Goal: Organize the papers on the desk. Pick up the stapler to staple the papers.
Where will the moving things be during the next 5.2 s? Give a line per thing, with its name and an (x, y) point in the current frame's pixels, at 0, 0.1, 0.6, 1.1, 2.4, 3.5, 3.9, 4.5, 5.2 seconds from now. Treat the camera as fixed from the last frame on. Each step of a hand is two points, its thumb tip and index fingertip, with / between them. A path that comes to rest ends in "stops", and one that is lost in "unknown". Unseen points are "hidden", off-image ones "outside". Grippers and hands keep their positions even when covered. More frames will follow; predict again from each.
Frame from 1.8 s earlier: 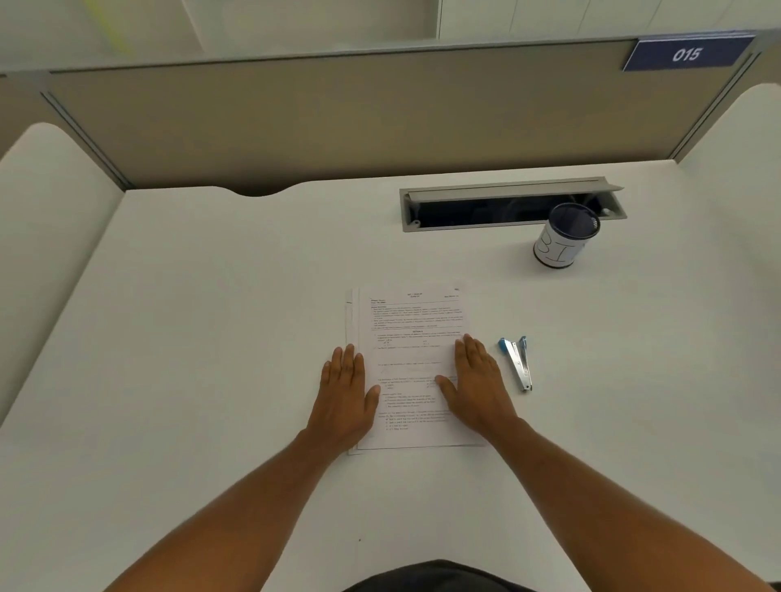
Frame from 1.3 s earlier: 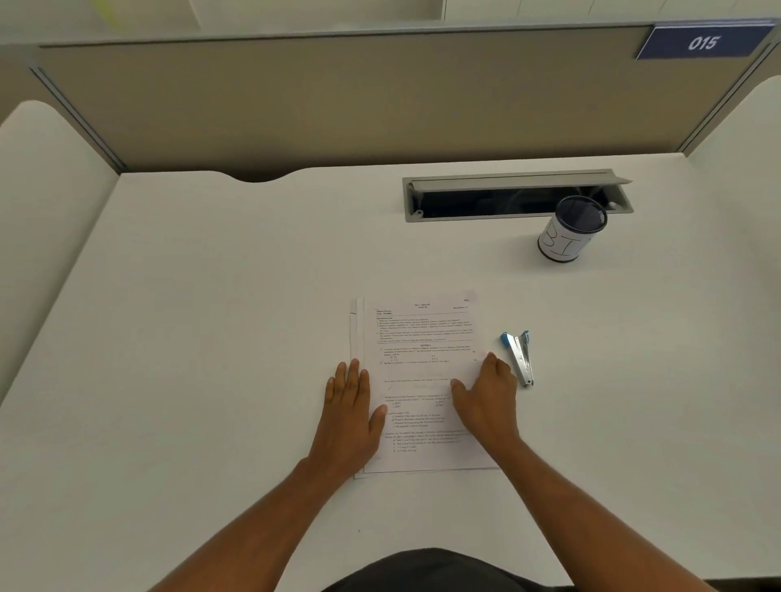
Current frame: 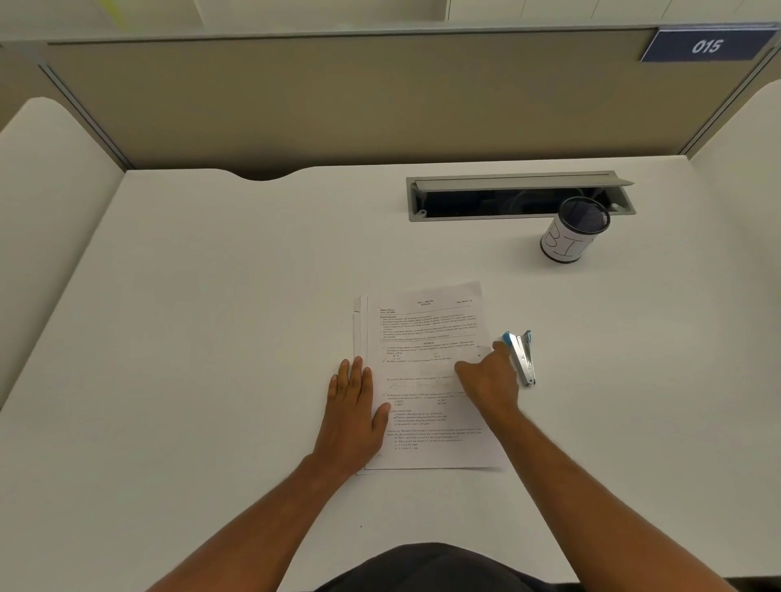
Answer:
stack of printed papers: (427, 376) (428, 375) (427, 376) (426, 372) (406, 363) (416, 375) (386, 360) (398, 352) (396, 331)
silver and blue stapler: (521, 358) (521, 358) (521, 358) (521, 358) (521, 358) (521, 358) (521, 358) (518, 346) (440, 339)
left hand: (384, 401)/(364, 363) (385, 401)/(364, 364) (384, 401)/(363, 363) (383, 402)/(361, 364) (354, 307)/(360, 294) (406, 274)/(397, 285) (377, 272)/(370, 293) (345, 299)/(347, 299) (358, 335)/(358, 321)
right hand: (459, 369)/(486, 350) (457, 366)/(481, 351) (455, 370)/(476, 353) (456, 356)/(461, 346) (469, 343)/(491, 311) (442, 323)/(426, 313) (518, 296)/(512, 290) (513, 355)/(529, 336) (438, 325)/(435, 333)

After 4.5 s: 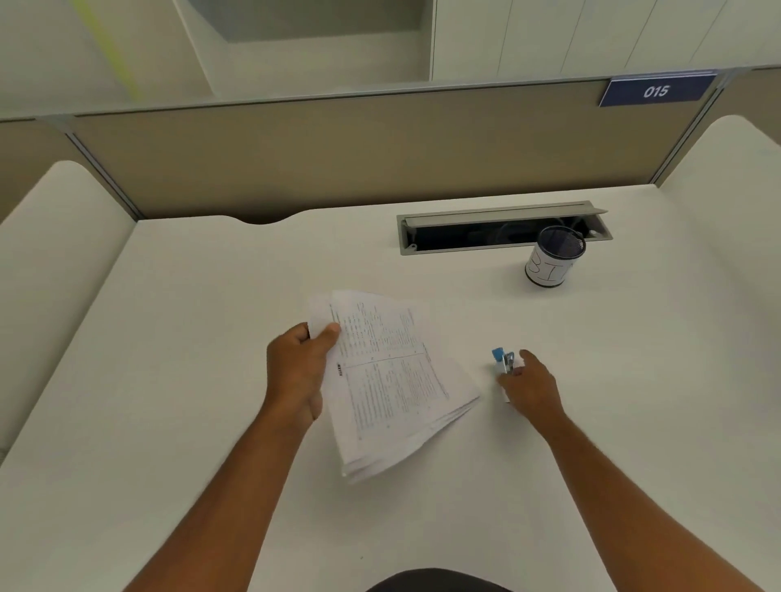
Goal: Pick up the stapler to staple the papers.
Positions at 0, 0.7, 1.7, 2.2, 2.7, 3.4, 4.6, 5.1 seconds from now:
stack of printed papers: (390, 376) (388, 357) (376, 344) (363, 350) (366, 349) (371, 348) (377, 345) (383, 345)
silver and blue stapler: (508, 367) (423, 361) (411, 381) (403, 388) (396, 393) (399, 394) (398, 401) (408, 393)
left hand: (339, 328)/(341, 328) (352, 361)/(352, 349) (369, 365)/(368, 349) (366, 365)/(370, 353) (367, 365)/(366, 353) (367, 367)/(369, 357) (366, 361)/(370, 358) (363, 362)/(366, 352)
right hand: (505, 377)/(519, 358) (424, 348)/(423, 356) (401, 384)/(394, 360) (394, 383)/(388, 352) (395, 385)/(391, 357) (392, 386)/(384, 358) (393, 385)/(392, 361) (396, 377)/(391, 368)

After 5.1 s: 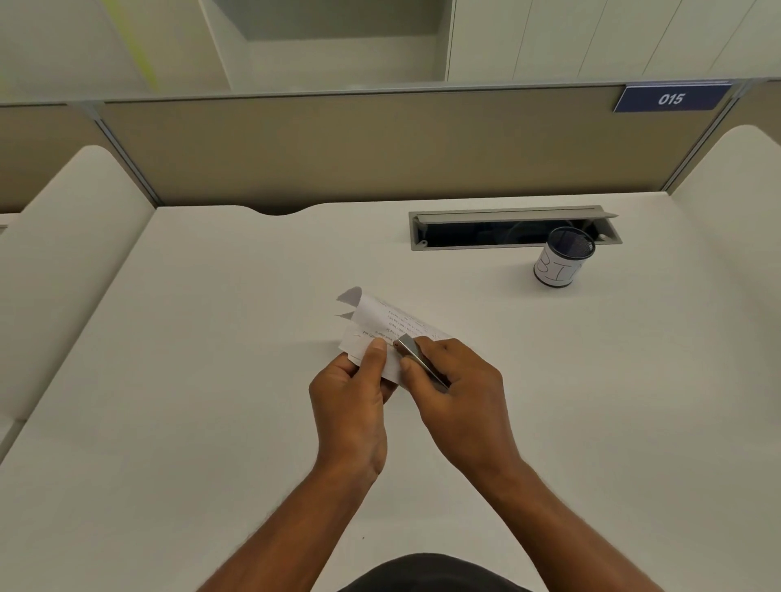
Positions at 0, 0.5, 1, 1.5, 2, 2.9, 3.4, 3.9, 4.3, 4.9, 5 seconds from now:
stack of printed papers: (395, 328) (392, 328) (395, 325) (396, 326) (394, 324) (395, 327) (390, 326) (383, 332) (381, 335) (389, 330) (390, 329)
right hand: (407, 357)/(402, 349) (400, 365)/(398, 345) (401, 355)/(399, 343) (402, 349)/(393, 348) (401, 352)/(396, 354) (411, 340)/(395, 344) (390, 374)/(399, 343) (424, 368)/(409, 327) (409, 360)/(399, 332) (412, 365)/(407, 347) (412, 365)/(409, 347)

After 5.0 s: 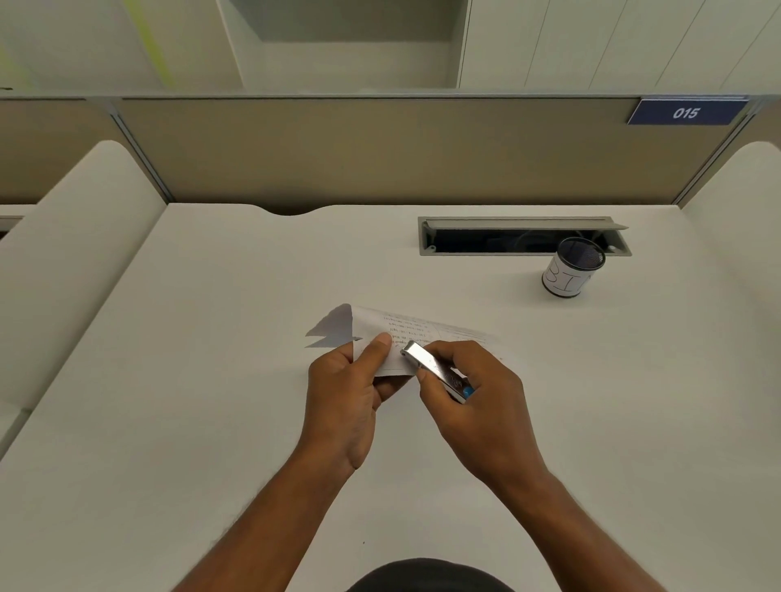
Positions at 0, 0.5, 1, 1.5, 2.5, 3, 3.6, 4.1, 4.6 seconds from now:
stack of printed papers: (400, 334) (400, 332) (405, 335) (400, 335) (411, 338) (410, 337) (420, 342) (423, 343) (416, 349)
left hand: (382, 340)/(390, 331) (386, 338)/(401, 333) (387, 341)/(397, 331) (388, 342)/(396, 334) (388, 343)/(399, 333) (385, 344)/(392, 332) (382, 346)/(393, 344) (381, 346)/(392, 349) (384, 342)/(391, 342)
right hand: (422, 371)/(419, 353) (420, 365)/(414, 337) (427, 371)/(420, 345) (425, 373)/(416, 347) (424, 371)/(416, 339) (420, 374)/(412, 344) (416, 384)/(405, 348) (417, 392)/(403, 352) (466, 367)/(450, 336)

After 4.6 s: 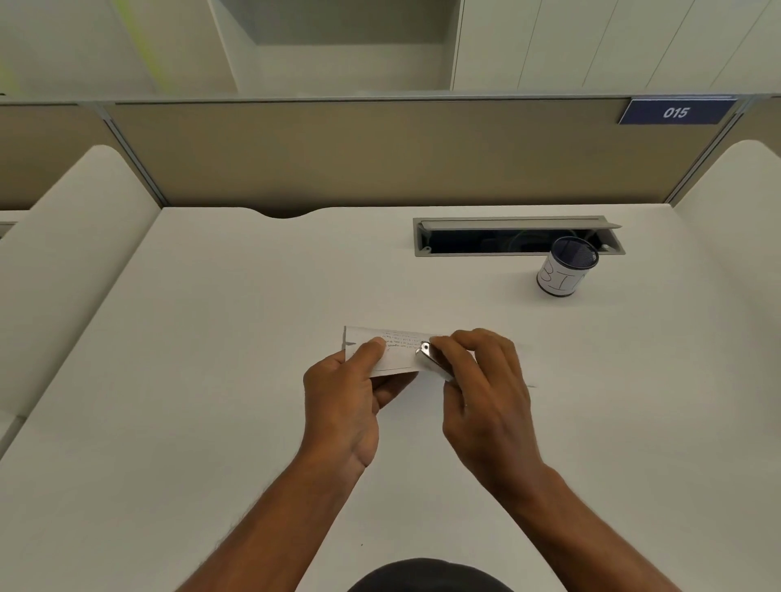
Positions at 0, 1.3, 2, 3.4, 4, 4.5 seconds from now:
stack of printed papers: (411, 350) (439, 380) (414, 385) (401, 348) (405, 372) (417, 390)
silver and blue stapler: (439, 361) (470, 303) (426, 363) (425, 355) (426, 332) (422, 335)
left hand: (379, 343)/(386, 343) (391, 326)/(400, 327) (377, 329)/(388, 323) (380, 325)/(386, 318) (377, 325)/(382, 314) (385, 325)/(390, 318)
right hand: (461, 368)/(445, 336) (457, 313)/(442, 285) (410, 356)/(403, 341) (407, 345)/(406, 344) (407, 340)/(414, 295) (401, 342)/(413, 287)

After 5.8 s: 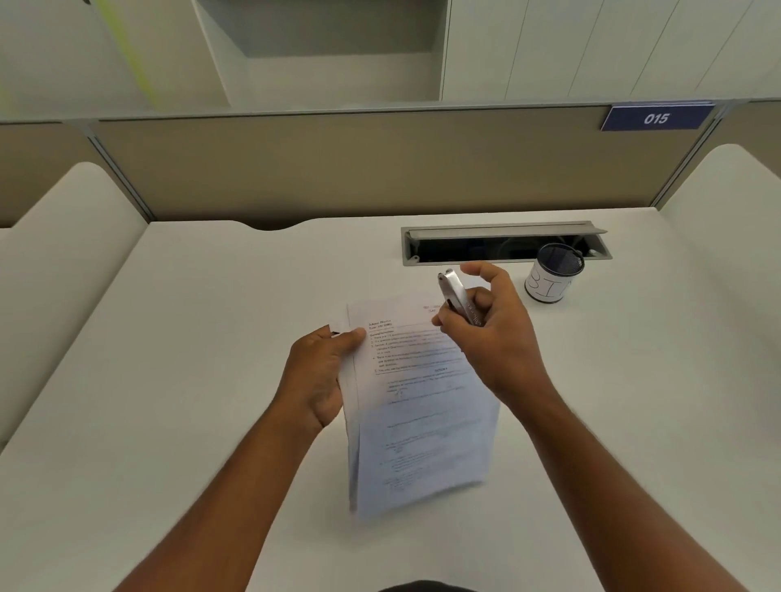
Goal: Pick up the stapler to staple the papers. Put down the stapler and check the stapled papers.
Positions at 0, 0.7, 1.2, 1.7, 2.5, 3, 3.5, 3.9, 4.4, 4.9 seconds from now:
stack of printed papers: (422, 402) (400, 396) (404, 389) (410, 390) (412, 397) (417, 398) (416, 395) (420, 392) stops
silver and blue stapler: (460, 300) (523, 289) (585, 237) (554, 312) (552, 371) (550, 423) (550, 423) (550, 423) hidden hidden
left hand: (364, 335)/(363, 338) (357, 330)/(363, 324) (356, 330)/(364, 326) (358, 328)/(365, 321) (349, 334)/(356, 327) (346, 331)/(357, 326) (352, 332)/(358, 326) (358, 330)/(363, 321) stops
right hand: (437, 309)/(461, 267) (512, 290)/(524, 279) (570, 247)/(576, 242) (553, 293)/(544, 302) (498, 339)/(498, 327) (484, 346)/(481, 335) (480, 341)/(480, 323) (486, 340)/(487, 320) (484, 335)/(478, 323) (487, 328)/(478, 316)

